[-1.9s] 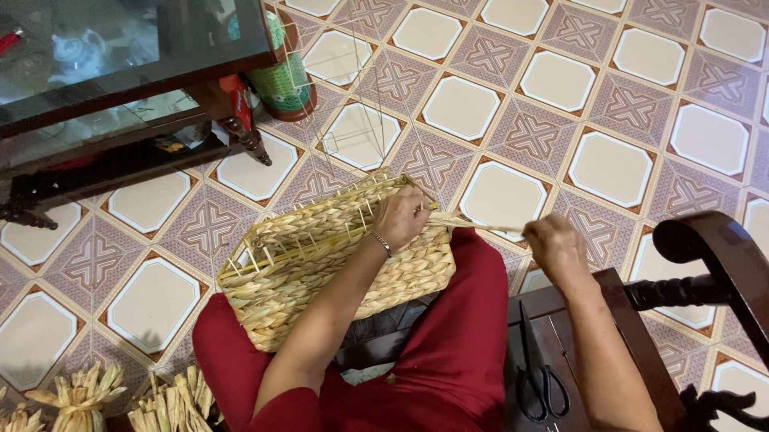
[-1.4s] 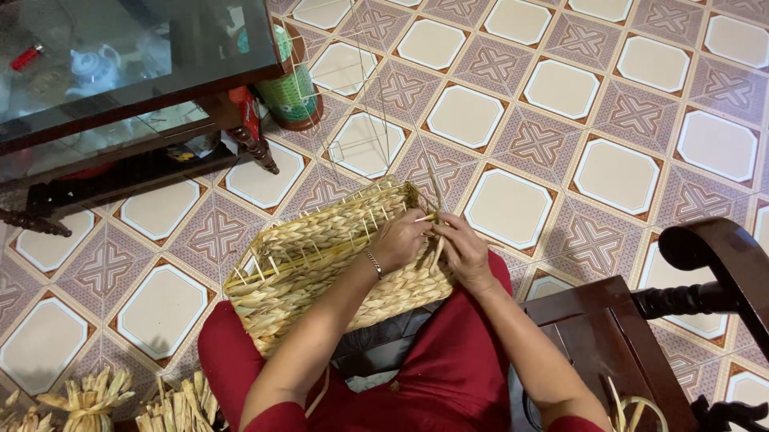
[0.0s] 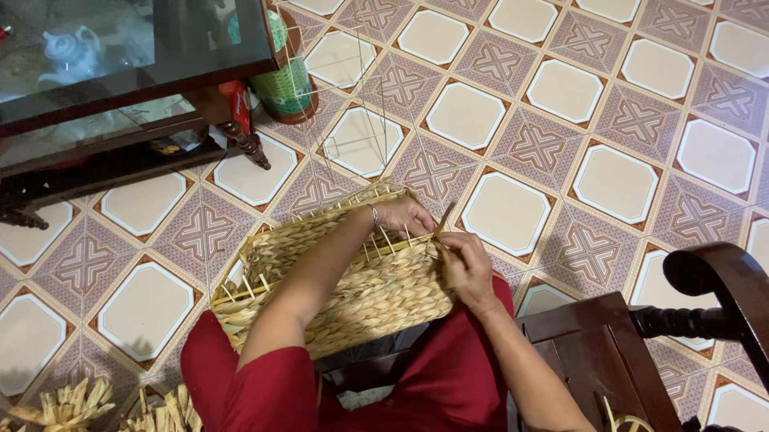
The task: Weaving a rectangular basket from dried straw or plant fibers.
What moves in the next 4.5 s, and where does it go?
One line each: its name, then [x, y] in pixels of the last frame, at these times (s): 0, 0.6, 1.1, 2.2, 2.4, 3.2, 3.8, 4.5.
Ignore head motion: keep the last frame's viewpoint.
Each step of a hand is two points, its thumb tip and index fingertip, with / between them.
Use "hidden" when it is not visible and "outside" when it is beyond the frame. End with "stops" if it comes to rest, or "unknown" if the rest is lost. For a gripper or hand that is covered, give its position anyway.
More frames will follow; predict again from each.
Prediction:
woven rectangular straw basket: [333, 274] [334, 273] [333, 273] [328, 277] [330, 283] [328, 288] [327, 293] [380, 299]
thin dried straw strand: [443, 223] [438, 230] [438, 231] [480, 227] [483, 240] [449, 239] [451, 272] [332, 353]
left hand: [428, 234]/[434, 234] [432, 230]/[429, 231] [433, 235]/[430, 234] [424, 247]/[426, 222] [429, 236]/[434, 223] [430, 232]/[434, 224] [408, 228]/[404, 231] [296, 282]/[281, 285]
right hand: [449, 251]/[443, 240] [444, 232]/[440, 230] [444, 236]/[443, 237] [517, 221]/[521, 226] [516, 241]/[519, 246] [461, 237]/[461, 233] [439, 246]/[439, 257] [351, 341]/[353, 347]

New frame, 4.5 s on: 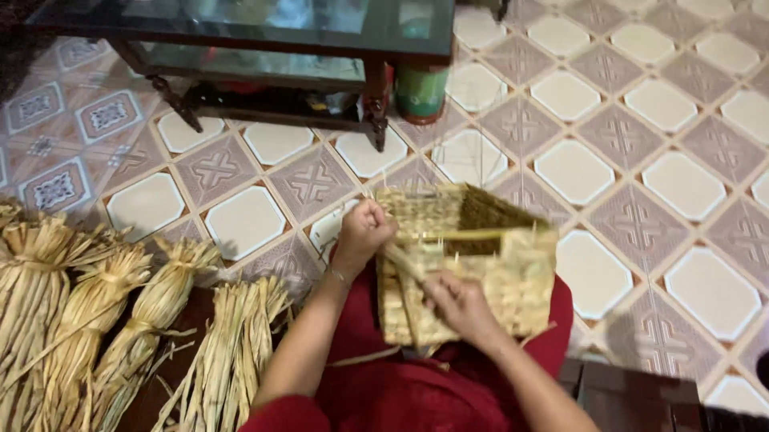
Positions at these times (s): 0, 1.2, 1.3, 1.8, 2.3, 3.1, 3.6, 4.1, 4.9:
thin dried straw strand: [406, 294] [408, 309] [407, 309] [407, 307] [408, 296] [463, 246] [418, 241] [422, 257] [431, 221]
left hand: [395, 226]/[383, 224] [424, 250]/[416, 233] [421, 251]/[411, 246] [421, 233]/[414, 236] [424, 244]/[422, 237] [426, 242]/[420, 243] [411, 218]/[420, 225] [421, 246]/[433, 243] [425, 199]/[410, 208]
right hand: [427, 289]/[425, 296] [445, 243]/[457, 249] [441, 245]/[455, 250] [438, 255]/[454, 271] [410, 320]/[433, 309] [464, 262]/[467, 261] [431, 261]/[423, 249] [426, 262]/[422, 254] [421, 263]/[416, 248]

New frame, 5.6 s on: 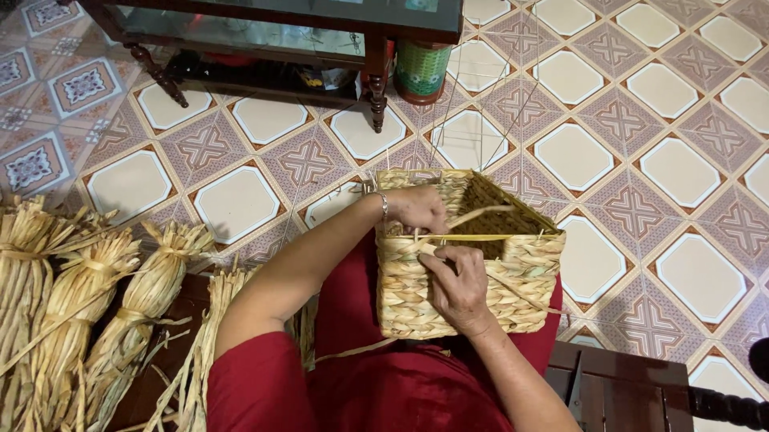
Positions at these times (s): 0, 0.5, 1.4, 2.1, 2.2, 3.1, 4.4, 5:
thin dried straw strand: [475, 214] [461, 243] [457, 242] [445, 271] [450, 245] [449, 237] [386, 275] [387, 276]
left hand: [443, 232]/[430, 236] [457, 243]/[460, 237] [425, 253]/[417, 244] [449, 269]/[448, 239] [442, 252]/[438, 240] [432, 246]/[437, 238] [464, 239]/[471, 239] [454, 202]/[459, 196]
right hand: [430, 262]/[424, 251] [450, 274]/[445, 272] [477, 245]/[495, 254] [461, 284]/[441, 277] [470, 264]/[450, 269] [460, 246]/[469, 248] [457, 247]/[460, 245] [457, 252]/[460, 241]

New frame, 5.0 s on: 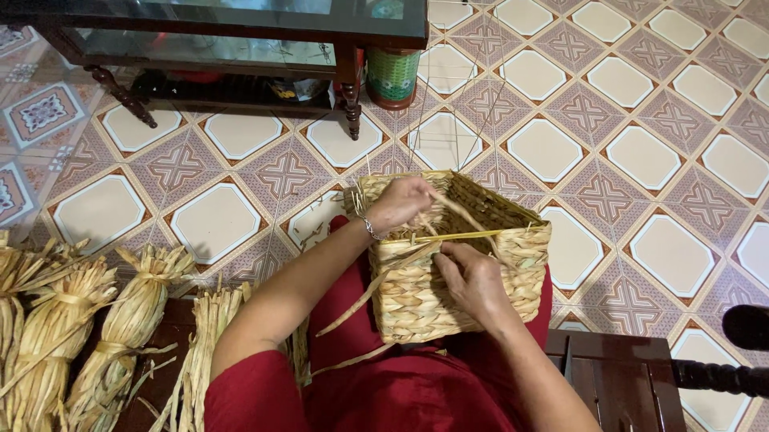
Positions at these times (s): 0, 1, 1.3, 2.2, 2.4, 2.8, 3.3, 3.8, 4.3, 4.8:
thin dried straw strand: [373, 286] [370, 286] [372, 286] [369, 293] [374, 302] [373, 299] [374, 301] [376, 302] [374, 307] [374, 307]
left hand: [434, 205]/[438, 198] [430, 221]/[430, 217] [404, 232]/[397, 236] [390, 243]/[381, 242] [395, 257]/[388, 248] [395, 241]/[386, 242] [400, 251]/[394, 242] [396, 253]/[389, 244] [396, 252]/[392, 248] [399, 260]/[385, 248]
right hand: [440, 255]/[442, 244] [437, 249]/[429, 254] [440, 250]/[431, 253] [435, 251]/[429, 255] [437, 252]/[428, 254] [434, 252]/[428, 254] [433, 254]/[428, 257] [434, 253]/[427, 257] stops

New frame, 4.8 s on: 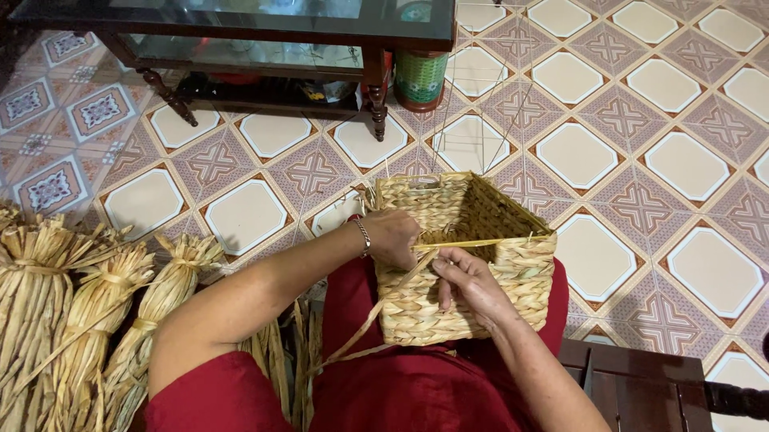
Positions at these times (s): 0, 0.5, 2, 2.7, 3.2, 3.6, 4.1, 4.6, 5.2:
woven rectangular straw basket: [463, 258] [464, 259] [452, 267] [444, 265] [453, 263] [442, 270] [453, 261] stops
thin dried straw strand: [380, 307] [383, 314] [406, 315] [407, 320] [403, 311] [388, 311] [416, 321] [415, 251] [403, 269]
wide dried straw strand: hidden hidden hidden hidden [254, 340] [380, 265] [424, 251] [420, 254] [407, 276]
left hand: [408, 262]/[394, 250] [408, 257]/[395, 257] [301, 321]/[301, 321] [265, 307]/[265, 305] [263, 290]/[271, 287] [382, 274]/[379, 255] [412, 268]/[417, 251] [406, 257]/[399, 236] [405, 271]/[404, 260]

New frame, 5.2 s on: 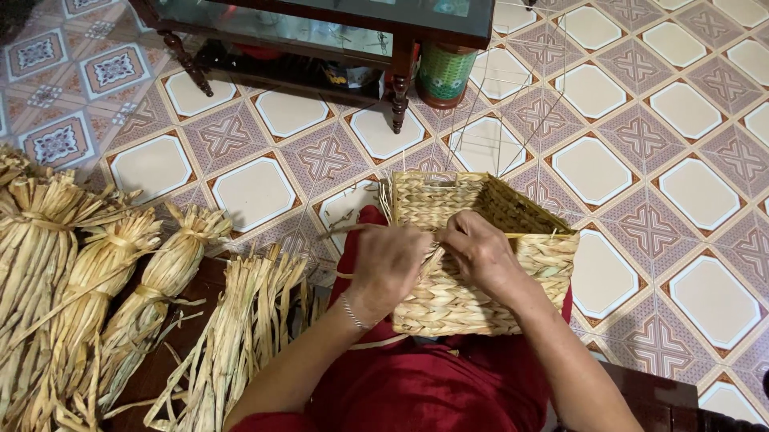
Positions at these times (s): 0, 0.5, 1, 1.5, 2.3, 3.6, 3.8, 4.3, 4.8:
thin dried straw strand: [427, 252] [396, 263] [375, 271] [383, 270] [376, 250] [400, 268] [400, 286] [401, 262] [419, 187]
wide dried straw strand: [430, 259] [371, 313] [391, 296] [391, 292] [379, 300] [376, 276] [416, 333] [381, 321] [371, 321]
left hand: [430, 254]/[433, 242] [387, 253]/[385, 256] [379, 316]/[369, 310] [379, 281]/[379, 261] [354, 271]/[345, 254] [390, 273]/[405, 274] [413, 269]/[414, 259] [391, 255]/[407, 256] [409, 234]/[414, 234]
right hand: [449, 238]/[442, 242] [433, 234]/[445, 239] [429, 236]/[422, 231] [425, 250]/[419, 233] [419, 247]/[421, 246] [421, 267]/[417, 245] [423, 265]/[424, 250] [422, 260]/[418, 231] [424, 260]/[419, 233]

